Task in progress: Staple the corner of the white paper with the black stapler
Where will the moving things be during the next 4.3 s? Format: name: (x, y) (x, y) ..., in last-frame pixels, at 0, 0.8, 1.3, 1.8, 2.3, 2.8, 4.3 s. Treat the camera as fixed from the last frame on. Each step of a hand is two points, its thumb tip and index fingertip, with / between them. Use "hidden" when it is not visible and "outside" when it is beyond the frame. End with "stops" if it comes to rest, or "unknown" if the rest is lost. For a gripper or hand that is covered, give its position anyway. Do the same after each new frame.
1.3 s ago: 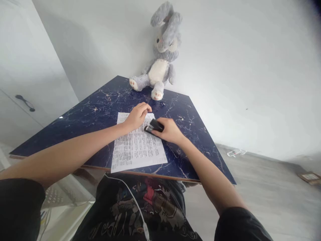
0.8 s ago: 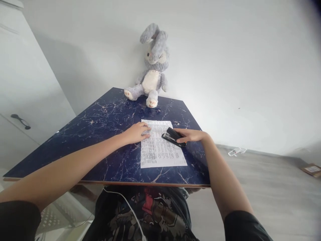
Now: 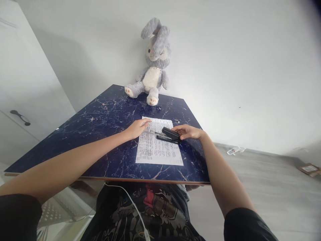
black stapler: (169, 135) (158, 125) (162, 126) (161, 130) (161, 131) (167, 130) (167, 137)
left hand: (148, 123)/(152, 122) (150, 119)/(154, 121) (148, 115)/(147, 118) (152, 127)/(153, 125) (152, 132)/(154, 129) (152, 134)/(157, 129) (148, 132)/(149, 130)
right hand: (180, 139)/(170, 133) (163, 129)/(152, 125) (165, 132)/(160, 126) (164, 136)/(159, 130) (164, 137)/(159, 133) (168, 137)/(163, 131) (179, 124)/(176, 124)

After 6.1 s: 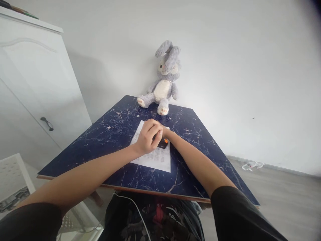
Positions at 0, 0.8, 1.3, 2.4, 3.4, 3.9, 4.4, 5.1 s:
left hand: (161, 131)/(162, 133) (155, 137)/(157, 135) (150, 127)/(154, 129) (168, 134)/(165, 129) (141, 122)/(141, 117) (137, 120)/(139, 118) (139, 121)/(142, 121) (159, 135)/(161, 136)

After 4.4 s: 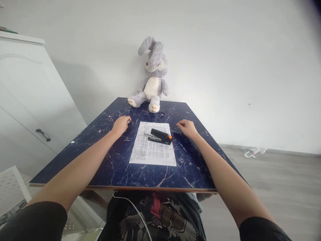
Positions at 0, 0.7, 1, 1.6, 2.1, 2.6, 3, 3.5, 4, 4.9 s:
black stapler: (160, 137) (159, 136) (160, 136) (161, 135) (159, 140) (184, 129) (172, 137) (168, 139) (163, 141) (171, 142)
white printed paper: (153, 143) (153, 143) (153, 143) (153, 143) (153, 143) (156, 144) (145, 144) (140, 142) stops
left hand: (130, 122)/(133, 122) (149, 133)/(150, 134) (150, 136)/(151, 136) (147, 139)/(150, 137) (154, 150)/(151, 134) (157, 146)/(160, 138) (160, 149)/(164, 141) (158, 146)/(161, 137) (158, 153)/(162, 135) (158, 152)/(159, 143)
right hand: (178, 124)/(176, 127) (159, 138)/(157, 135) (159, 138)/(158, 135) (161, 135)/(161, 135) (158, 142)/(155, 138) (183, 129)/(180, 127) (172, 138)/(169, 136) (167, 142)/(164, 139) (156, 142)/(155, 138) (166, 146)/(166, 143)

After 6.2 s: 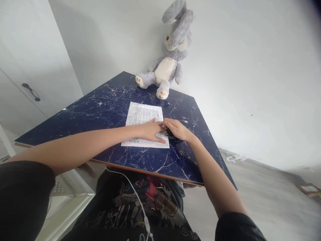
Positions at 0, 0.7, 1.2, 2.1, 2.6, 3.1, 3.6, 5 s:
black stapler: (172, 132) (172, 132) (173, 133) (195, 135) (197, 122) (173, 128) (170, 128) (159, 103)
white printed paper: (145, 125) (145, 125) (145, 125) (146, 126) (156, 139) stops
left hand: (166, 144)/(169, 134) (163, 143)/(169, 127) (163, 143)/(170, 129) (159, 128)/(159, 121) (167, 141)/(171, 133) (164, 124)/(164, 117) (153, 108)/(157, 113) (152, 105)/(146, 114)
right hand: (165, 120)/(167, 128) (166, 122)/(165, 128) (163, 126)/(164, 129) (194, 137)/(195, 135) (191, 117)/(194, 117) (168, 129)/(166, 125) (177, 138)/(169, 130) (157, 107)/(158, 105)

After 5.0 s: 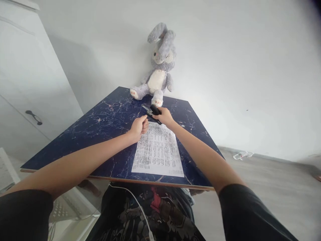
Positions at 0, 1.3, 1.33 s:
black stapler: (154, 113) (128, 116) (128, 116)
left hand: (148, 116)/(143, 126) (143, 114)/(151, 118) (143, 114)/(152, 118)
right hand: (153, 117)/(154, 115) (184, 126)/(181, 123) (184, 127)/(181, 124)

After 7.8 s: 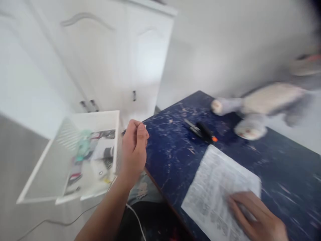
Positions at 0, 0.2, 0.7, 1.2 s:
left hand: (144, 126)/(146, 135) (225, 125)/(217, 134) (239, 158)/(233, 161) (237, 143)/(228, 148)
right hand: (234, 204)/(234, 203) (248, 199)/(243, 201) (253, 186)/(247, 175) (262, 185)/(254, 175)

